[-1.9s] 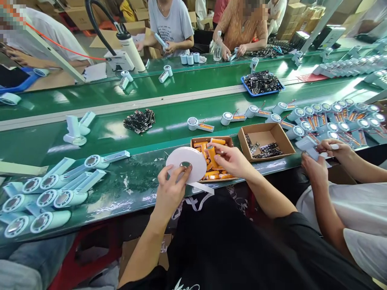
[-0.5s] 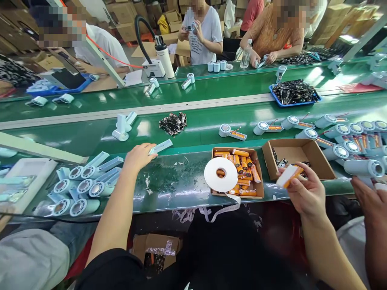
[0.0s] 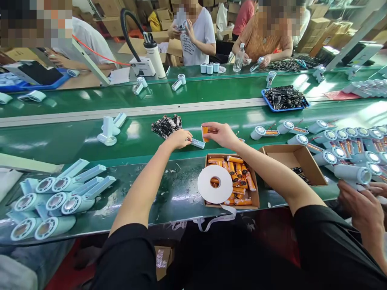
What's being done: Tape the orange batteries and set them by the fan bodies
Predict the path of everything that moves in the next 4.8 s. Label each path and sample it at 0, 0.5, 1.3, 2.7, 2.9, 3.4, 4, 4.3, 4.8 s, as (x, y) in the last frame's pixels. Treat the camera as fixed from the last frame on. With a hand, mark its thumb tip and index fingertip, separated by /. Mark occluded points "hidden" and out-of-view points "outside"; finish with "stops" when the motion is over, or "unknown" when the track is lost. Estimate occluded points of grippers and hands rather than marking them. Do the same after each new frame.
white tape roll: (215, 184) (215, 184) (215, 184) (215, 184) (215, 184) (213, 182) (188, 184) (197, 187) (199, 187)
light blue fan body: (192, 142) (193, 142) (199, 141) (216, 130) (220, 131) (247, 140) stops
light blue fan body: (117, 125) (117, 125) (117, 125) (140, 122) (150, 168) (146, 183) stops
light blue fan body: (107, 135) (107, 135) (107, 135) (130, 119) (137, 163) (130, 179) stops
orange battery: (206, 133) (198, 140) (203, 141) hidden hidden (255, 145) stops
orange battery: hidden hidden hidden hidden hidden hidden hidden (230, 167) (233, 178)
left hand: (190, 143)/(191, 144) (194, 134)/(195, 135) (200, 134)/(201, 135) (147, 128)/(139, 123) (148, 171)/(142, 166) (213, 204)/(222, 186) (191, 201)/(193, 193) (195, 203)/(201, 195) (188, 205)/(205, 193)
right hand: (203, 136)/(201, 126) (200, 144)/(194, 139) (202, 144)/(202, 142) (221, 138)/(219, 136) (223, 137)/(222, 137) (244, 159)/(237, 155) (236, 173)/(225, 172) (232, 168)/(226, 166) (228, 191)/(223, 182)

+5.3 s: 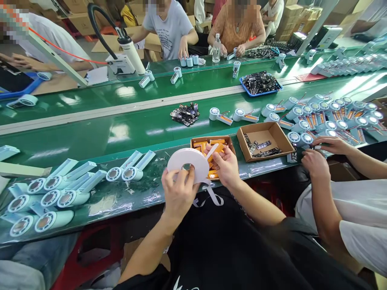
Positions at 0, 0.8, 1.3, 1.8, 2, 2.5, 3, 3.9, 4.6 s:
white tape roll: (188, 166) (200, 164) (200, 164) (200, 164) (200, 164) (179, 162) (177, 163) (184, 175) (186, 173)
light blue fan body: (135, 169) (156, 147) (175, 131) (175, 128) (179, 127) stops
orange battery: (212, 151) (248, 141) (180, 124) (185, 128) stops
orange battery: hidden hidden hidden hidden hidden hidden (201, 147) (212, 156) (207, 164)
left hand: (195, 180)/(197, 166) (151, 156)/(159, 152) (173, 129)/(174, 129) (173, 123)/(175, 123) (186, 146)/(186, 134) (181, 176)/(176, 164) (175, 181)/(177, 168) (175, 191)/(188, 178) (176, 186)/(189, 177)
right hand: (212, 151)/(212, 145) (241, 143)/(248, 130) (179, 126)/(177, 120) (176, 136)/(177, 131) (191, 133)/(188, 130) (202, 201)/(198, 192) (208, 150)/(196, 147) (208, 161)/(205, 151) (207, 171)/(201, 154)

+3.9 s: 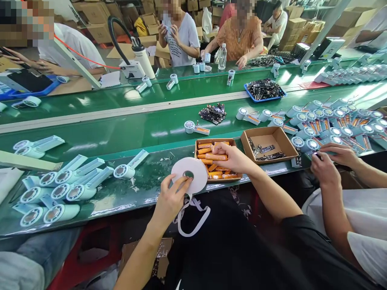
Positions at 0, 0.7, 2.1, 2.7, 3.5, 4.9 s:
white tape roll: (189, 175) (191, 173) (210, 170) (210, 170) (210, 170) (162, 169)
light blue fan body: (129, 167) (129, 167) (168, 139) (181, 131) (183, 129) (193, 127)
orange battery: (216, 156) (213, 162) (207, 121) (174, 116) (208, 128) (208, 128)
left hand: (179, 189)/(192, 178) (180, 185)/(193, 177) (165, 143)/(169, 145) (182, 127)/(184, 130) (188, 126)/(189, 124) (172, 183)/(166, 173)
right hand: (213, 161)/(209, 151) (211, 171)/(205, 154) (212, 133)/(216, 121) (187, 128)/(184, 123) (198, 125)/(192, 124) (209, 168)/(207, 165)

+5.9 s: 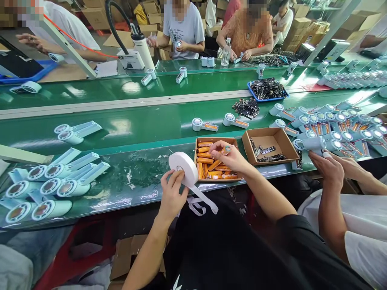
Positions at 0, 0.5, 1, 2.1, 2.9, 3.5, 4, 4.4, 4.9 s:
white tape roll: (183, 168) (187, 171) (187, 169) (159, 178) stops
light blue fan body: (77, 135) (77, 135) (77, 135) (77, 135) (110, 123) (185, 127) (182, 128) (193, 124) (203, 120)
light blue fan body: (69, 129) (69, 129) (69, 129) (69, 129) (69, 129) (69, 129) (69, 129) (69, 129) (128, 140)
orange battery: (221, 150) (213, 154) (210, 158) hidden (251, 179) (193, 125) (191, 130) (197, 129) (207, 127)
left hand: (184, 183)/(186, 173) (180, 187)/(192, 175) (183, 184)/(194, 173) (204, 196)/(212, 198) (123, 129)/(125, 131) (185, 128)/(187, 130) (191, 125)/(190, 126) (161, 119)/(160, 117) (140, 146)/(140, 141)
right hand: (211, 154)/(211, 151) (209, 170)/(203, 157) (207, 168)/(207, 162) (196, 200)/(195, 201) (252, 178)/(255, 170) (192, 127)/(191, 124) (192, 133)/(191, 132) (203, 130)/(201, 129) (211, 127)/(210, 125)

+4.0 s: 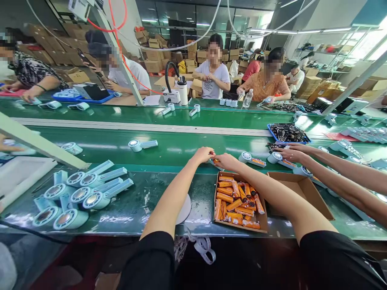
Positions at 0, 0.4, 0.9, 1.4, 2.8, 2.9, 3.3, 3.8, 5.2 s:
white tape roll: (182, 208) (182, 208) (182, 208) (179, 207) (200, 214) (200, 215) (206, 216) (213, 219) (185, 187)
light blue fan body: (210, 160) (220, 156) (228, 153) (261, 159) stops
light blue fan body: (141, 145) (141, 145) (164, 163) (167, 186) (167, 186) (167, 186) (167, 186) (167, 186) (190, 156)
orange battery: (215, 161) (226, 162) (244, 163) (271, 165) stops
orange battery: hidden hidden hidden hidden (246, 197) (247, 198) (271, 221) (265, 243) (288, 195)
left hand: (215, 156)/(214, 156) (190, 146)/(189, 144) (167, 168)/(168, 162) (177, 226)/(183, 212) (192, 231)/(202, 220) (192, 233)/(203, 220) (196, 232)/(210, 221) (203, 233)/(217, 226) (185, 164)/(189, 158)
right hand: (216, 164)/(214, 162) (226, 162)/(224, 160) (233, 161)/(231, 158) (236, 186)/(232, 177) (239, 206)/(236, 199) (241, 204)/(237, 200) (262, 206)/(253, 199) (234, 225)/(232, 212) (284, 201)/(291, 185)

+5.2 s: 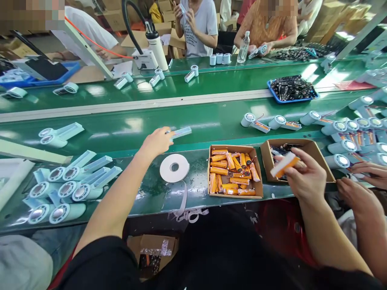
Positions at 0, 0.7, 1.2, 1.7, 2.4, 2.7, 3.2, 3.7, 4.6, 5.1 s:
white tape roll: (174, 168) (174, 168) (174, 168) (172, 165) (190, 186) (197, 185) (202, 186) (204, 184) (172, 188) (172, 188)
light blue fan body: (173, 135) (198, 131) (205, 131) (230, 124) (253, 121) stops
light blue fan body: (94, 187) (94, 187) (94, 187) (94, 187) (94, 187) (94, 187) (94, 187) (94, 187) (120, 170) (198, 135)
orange battery: (285, 164) (204, 131) hidden hidden (262, 126) stops
orange battery: hidden hidden hidden hidden (233, 163) (236, 156) (228, 180) (233, 180) (295, 185) (210, 128)
left hand: (172, 144)/(176, 136) (198, 128)/(199, 129) (191, 134)/(190, 129) (174, 180)/(175, 168) (189, 203)/(192, 194) (192, 201)/(200, 192) (194, 202)/(207, 193) (199, 202)/(214, 194) (120, 174)/(128, 171) (196, 136)/(197, 136)
right hand: (280, 169)/(290, 151) (201, 134)/(201, 127) (211, 137)/(211, 137) (222, 133)/(223, 128) (226, 166)/(226, 158) (236, 158)/(239, 142) (230, 194)/(234, 192) (227, 187)/(223, 173) (295, 186)/(295, 173) (208, 129)/(206, 123)

